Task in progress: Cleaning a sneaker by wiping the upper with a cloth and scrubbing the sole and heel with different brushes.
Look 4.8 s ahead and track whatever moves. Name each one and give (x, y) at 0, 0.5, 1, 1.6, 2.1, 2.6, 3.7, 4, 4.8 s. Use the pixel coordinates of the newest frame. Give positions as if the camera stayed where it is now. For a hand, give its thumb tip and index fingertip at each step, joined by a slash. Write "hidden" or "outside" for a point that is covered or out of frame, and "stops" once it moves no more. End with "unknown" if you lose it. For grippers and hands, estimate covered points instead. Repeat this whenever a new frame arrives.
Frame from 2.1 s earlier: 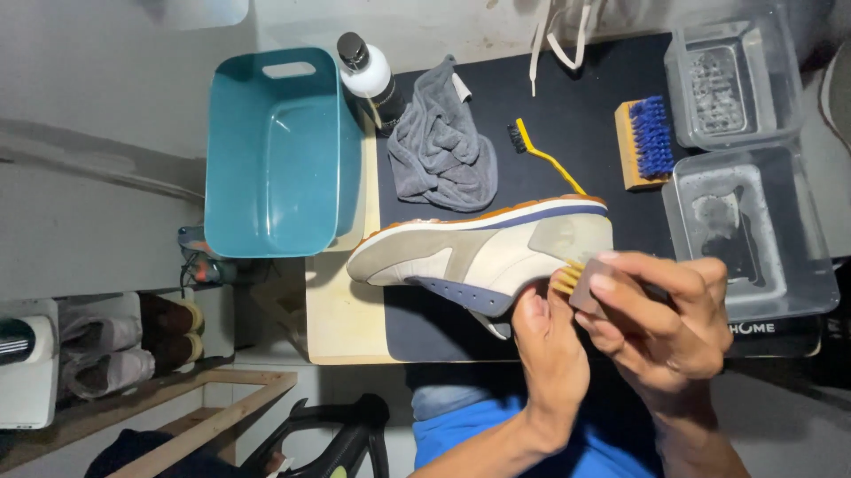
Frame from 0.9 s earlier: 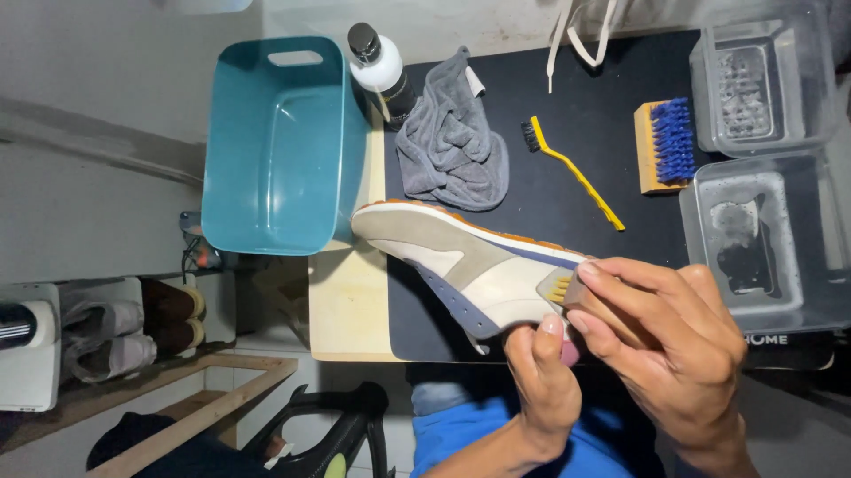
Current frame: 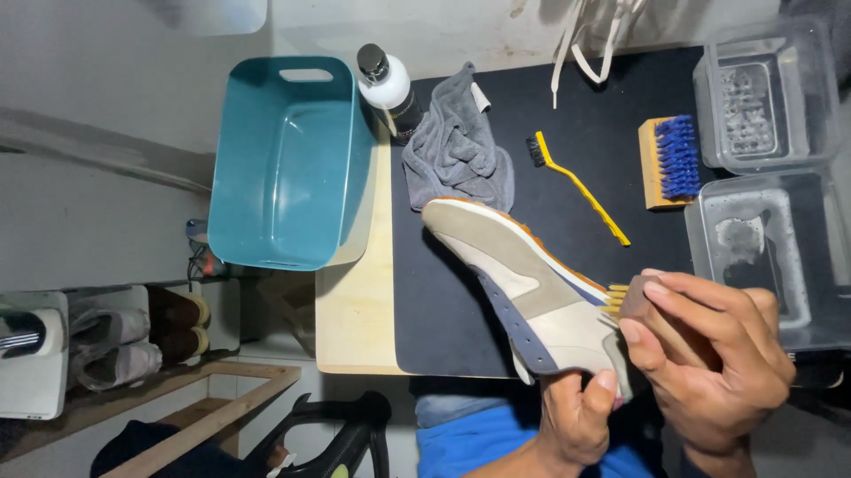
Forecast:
beige and white sneaker with blue trim: (525, 289) (528, 275) (520, 251) (540, 274) (549, 274) (548, 279) (546, 284) (559, 288) (568, 290)
wooden brush with yellow bristles: (652, 319) (678, 352) (631, 326) (709, 360) (700, 379) (701, 364) (697, 386) (741, 387) (761, 373)
left hand: (604, 375)/(611, 335) (581, 340)/(598, 341) (589, 333)/(593, 351) (570, 340)/(568, 371) (564, 335)/(577, 360) (580, 347)/(590, 370) (587, 355)/(605, 364) (579, 351)/(580, 380) (568, 345)/(571, 374)
right hand: (628, 306)/(654, 292) (680, 352)/(714, 337) (606, 322)/(638, 303) (736, 378)/(768, 356) (729, 407)/(759, 383) (674, 372)/(740, 381) (699, 368)/(736, 356) (790, 398)/(826, 375) (834, 378)/(835, 358)

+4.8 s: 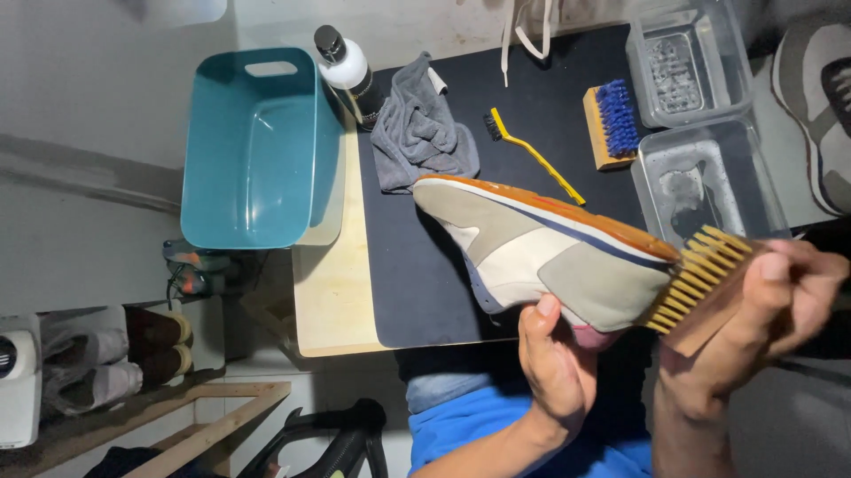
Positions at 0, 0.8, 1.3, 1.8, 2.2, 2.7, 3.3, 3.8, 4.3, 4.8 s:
beige and white sneaker with blue trim: (539, 252) (505, 265) (508, 267) (462, 261) (464, 252) (459, 242) (460, 245) (475, 262) (473, 216) (478, 210)
wooden brush with yellow bristles: (707, 289) (599, 381) (549, 250) (550, 243) (504, 308) (516, 269) (574, 285) (573, 290) (577, 294) (579, 284)
left hand: (543, 304)/(549, 331) (526, 351)/(494, 378) (525, 380)/(501, 375) (454, 355)/(446, 351) (496, 334)/(458, 333) (507, 326)/(472, 291) (456, 276)/(450, 242) (527, 315)/(484, 315) (497, 243)/(478, 226) (475, 218)/(459, 197)
right hand: (764, 278)/(767, 266) (591, 338)/(603, 315) (538, 197)/(561, 196) (551, 200)/(575, 179) (504, 277)/(520, 261) (511, 235)/(527, 221) (581, 244)/(567, 238) (582, 250)/(566, 241) (587, 249)/(569, 237) (600, 236)/(584, 229)

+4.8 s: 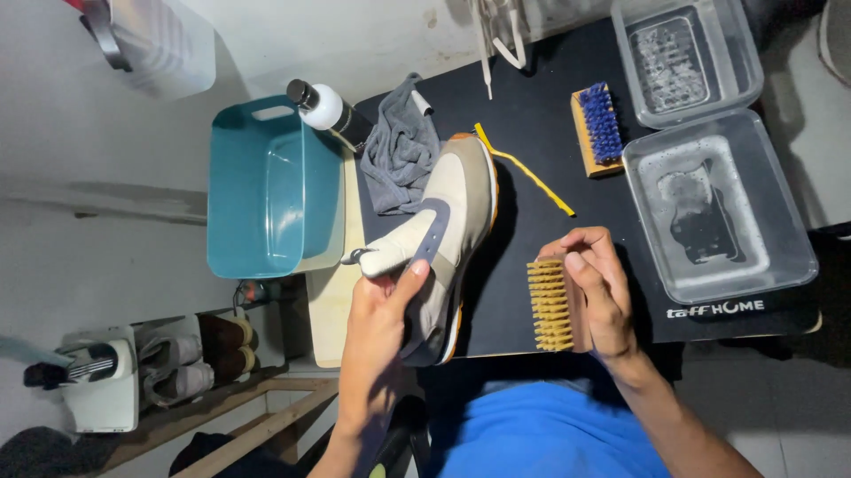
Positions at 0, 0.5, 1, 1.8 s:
beige and white sneaker with blue trim: (436, 242) (456, 246) (434, 247) (426, 251)
wooden brush with yellow bristles: (558, 304) (648, 326) (681, 192) (682, 198)
left hand: (426, 252)/(423, 227) (422, 264)/(447, 247) (417, 262)/(428, 239) (396, 257)/(421, 237)
right hand: (576, 256)/(565, 246) (659, 293)/(622, 264) (664, 193)/(689, 148) (675, 192)/(711, 143)

